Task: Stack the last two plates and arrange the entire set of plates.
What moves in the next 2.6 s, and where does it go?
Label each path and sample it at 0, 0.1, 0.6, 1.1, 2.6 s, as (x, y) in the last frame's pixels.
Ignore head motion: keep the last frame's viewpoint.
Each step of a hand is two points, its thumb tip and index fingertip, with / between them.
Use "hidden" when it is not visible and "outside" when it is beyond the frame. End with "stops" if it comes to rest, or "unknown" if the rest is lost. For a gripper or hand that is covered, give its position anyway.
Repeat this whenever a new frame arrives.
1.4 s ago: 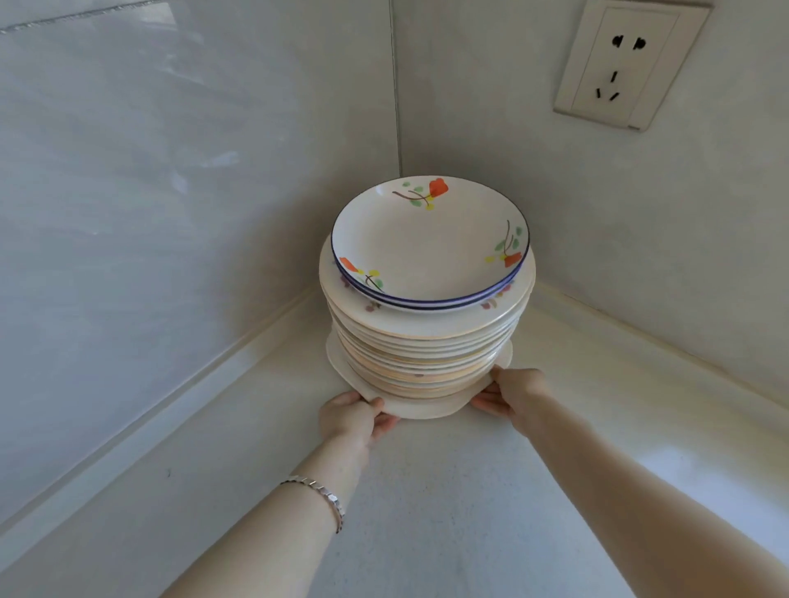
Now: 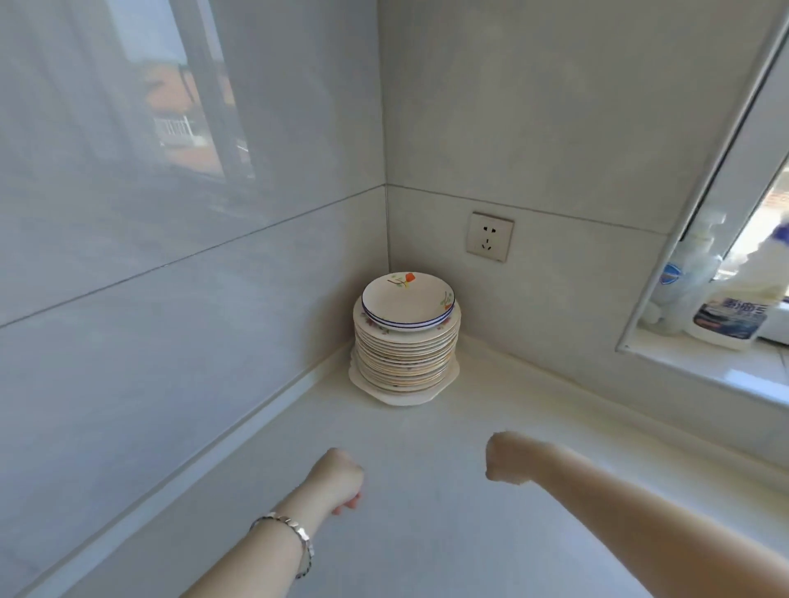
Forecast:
left hand: (354, 477)/(360, 485) (349, 473)/(354, 488) (404, 421)/(413, 434) (388, 335)/(388, 336) (375, 300)/(366, 316)
right hand: (490, 468)/(498, 477) (503, 465)/(521, 478) (553, 438)/(546, 433) (479, 341)/(482, 349) (449, 311)/(452, 317)

